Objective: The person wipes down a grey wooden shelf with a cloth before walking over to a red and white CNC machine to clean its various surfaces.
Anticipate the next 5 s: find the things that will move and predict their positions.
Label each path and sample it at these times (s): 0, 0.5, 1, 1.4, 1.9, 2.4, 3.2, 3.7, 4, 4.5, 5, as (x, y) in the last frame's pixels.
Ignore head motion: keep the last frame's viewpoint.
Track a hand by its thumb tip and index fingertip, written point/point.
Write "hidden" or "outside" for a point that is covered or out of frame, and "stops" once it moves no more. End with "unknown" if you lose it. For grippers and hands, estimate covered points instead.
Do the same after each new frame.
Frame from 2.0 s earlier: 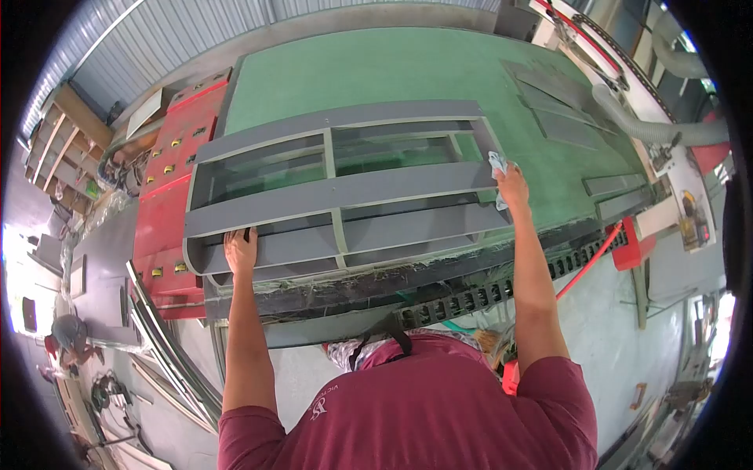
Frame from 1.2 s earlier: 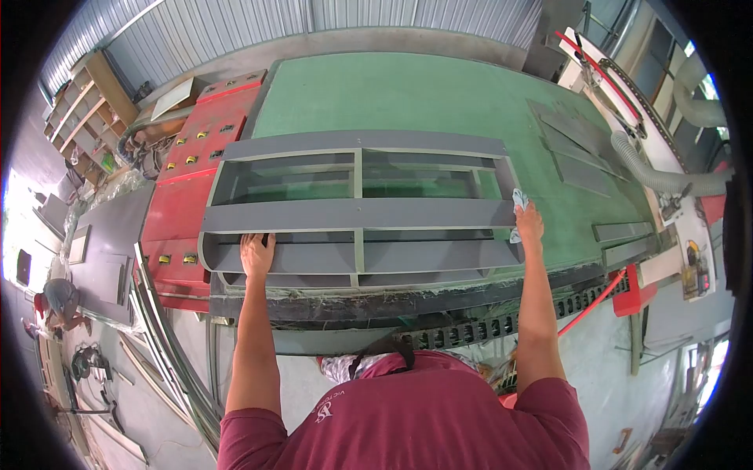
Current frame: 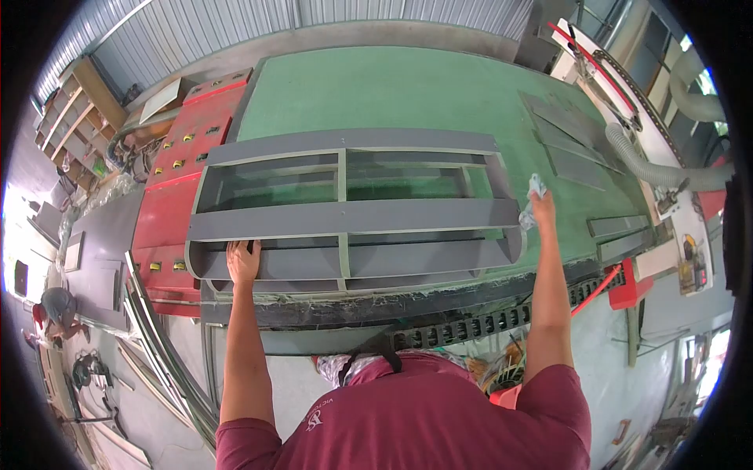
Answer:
light blue cloth: (535, 194) (483, 129) (383, 130) (307, 138) (241, 149) (211, 183) (163, 255) (235, 222) (300, 215) (381, 211) (487, 205)
right hand: (529, 192)/(540, 188) (480, 129)/(489, 115) (375, 140)/(385, 122) (297, 148)/(301, 129) (219, 164)/(219, 146) (193, 202)/(189, 189) (174, 246)/(158, 233) (240, 240)/(230, 220) (303, 234)/(296, 211) (378, 231)/(381, 206) (481, 219)/(490, 201)

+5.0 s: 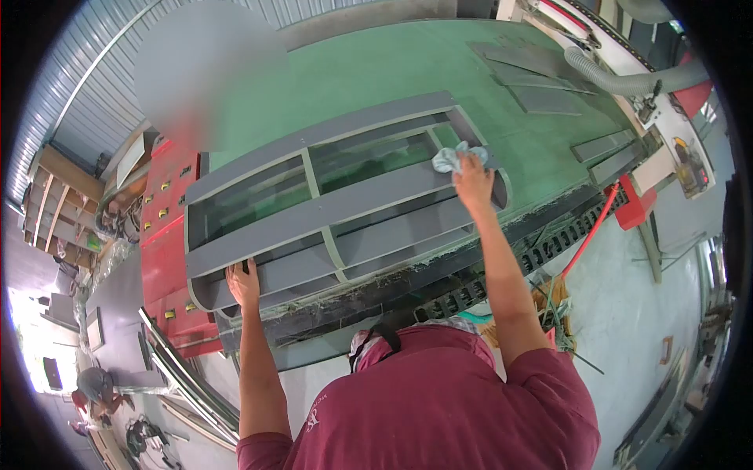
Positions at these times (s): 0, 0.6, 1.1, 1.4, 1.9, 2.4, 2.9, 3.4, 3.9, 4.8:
light blue cloth: (458, 159) (436, 202) (363, 238) (421, 217) (477, 194) (450, 224) (333, 314) (299, 274) (297, 257) (238, 290)
left hand: (251, 260)/(240, 254) (250, 259)/(239, 254) (250, 259)/(237, 255) (249, 259)/(238, 256) (249, 260)/(237, 256) (248, 259)/(238, 257) (247, 260)/(237, 256) (247, 261)/(238, 256) (290, 280)/(282, 266) (224, 313)/(207, 296)
right hand: (455, 174)/(459, 153) (441, 216)/(446, 186) (364, 265)/(356, 242) (415, 243)/(414, 220) (473, 208)/(481, 191) (448, 227)/(453, 206) (345, 312)/(327, 301) (312, 287)/(298, 266) (303, 272)/(302, 249) (243, 294)/(243, 275)

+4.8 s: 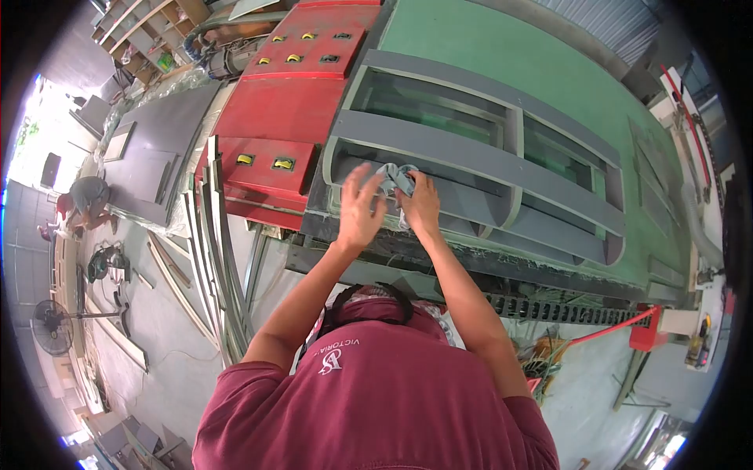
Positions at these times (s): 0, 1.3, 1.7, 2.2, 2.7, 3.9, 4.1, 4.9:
light blue cloth: (395, 183) (416, 198) (480, 193) (504, 255) (508, 151) (472, 152) (528, 176) (618, 213)
left hand: (379, 200)/(379, 171) (378, 175)/(378, 172) (383, 176)/(382, 164) (385, 163)/(383, 148) (390, 162)/(380, 145) (394, 162)/(383, 144) (390, 156)/(377, 141) (388, 154)/(371, 144)
right hand: (399, 191)/(413, 173) (435, 210)/(422, 199) (496, 206)/(492, 198) (518, 251)/(507, 237) (512, 166)/(512, 145) (466, 171)/(473, 153) (525, 182)/(534, 169) (619, 221)/(625, 214)

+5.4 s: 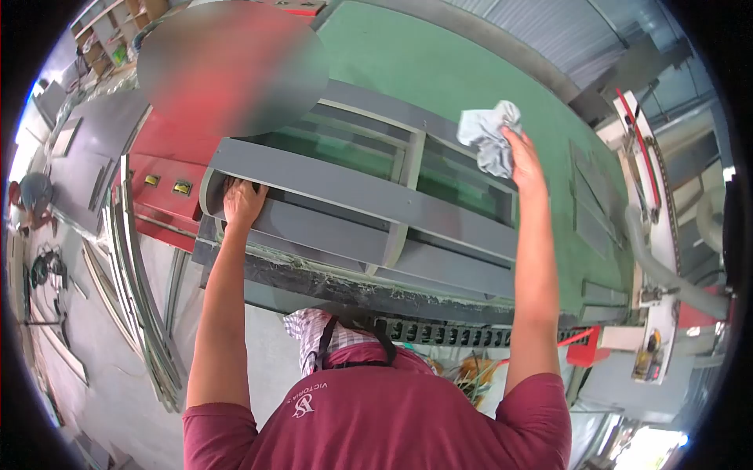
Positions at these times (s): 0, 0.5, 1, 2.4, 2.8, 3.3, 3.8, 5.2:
light blue cloth: (489, 135) (407, 106) (456, 131) (497, 148) (400, 108) (297, 80) (181, 135) (213, 163)
right hand: (504, 126)/(501, 121) (407, 115)/(416, 98) (457, 139)/(462, 128) (488, 155)/(502, 145) (388, 114)/(399, 97) (273, 86)/(277, 70) (175, 112)/(177, 99) (211, 171)/(206, 147)

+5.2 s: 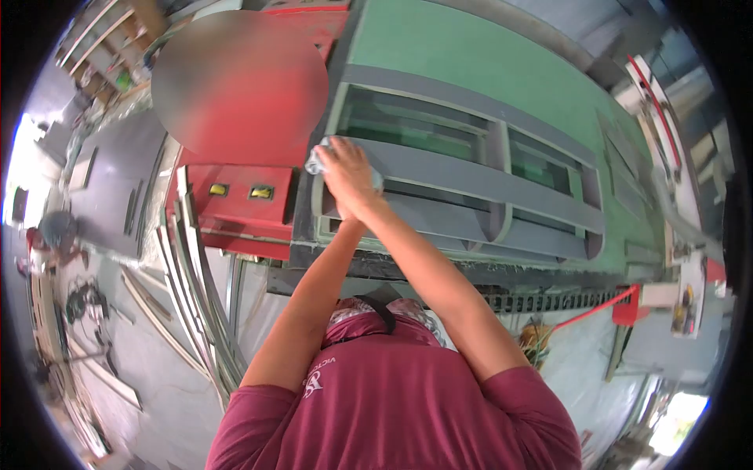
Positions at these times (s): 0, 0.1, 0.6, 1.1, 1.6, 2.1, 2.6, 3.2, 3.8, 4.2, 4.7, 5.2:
light blue cloth: (329, 161) (332, 158) (476, 169) (554, 197) (595, 212) (599, 218) (590, 191) (559, 198) (510, 186) (577, 204) (606, 217) (541, 234)
right hand: (327, 170)/(320, 146) (328, 170)/(325, 148) (473, 183)/(481, 163) (550, 204)/(560, 192) (594, 217)/(603, 209) (599, 216)/(607, 209) (601, 186)/(605, 178) (555, 208)/(568, 191) (503, 203)/(505, 184) (574, 211)/(580, 197) (603, 216)/(608, 210) (539, 247)/(548, 229)

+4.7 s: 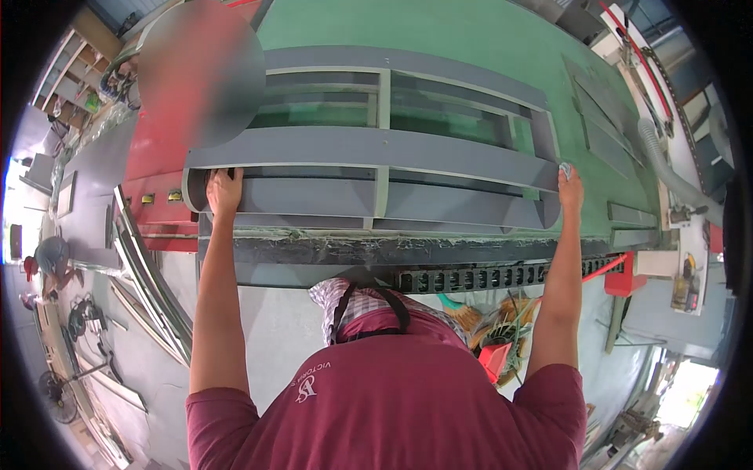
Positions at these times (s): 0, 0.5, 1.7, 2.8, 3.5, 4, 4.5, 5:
light blue cloth: (566, 172) (432, 201) (530, 198) (332, 195) (276, 187) (215, 184) (190, 230) (186, 153)
left hand: (239, 164)/(226, 162) (241, 166)/(227, 164) (240, 165)/(227, 163) (239, 169)/(229, 162) (237, 228)/(228, 204) (178, 216)/(171, 202) (178, 179)/(178, 167) (171, 178)/(182, 166)
right hand: (561, 170)/(569, 163) (434, 219)/(439, 193) (526, 206)/(538, 195) (339, 213)/(331, 191) (268, 204)/(263, 183) (206, 202)/(199, 193) (199, 236)/(187, 223) (191, 167)/(179, 153)

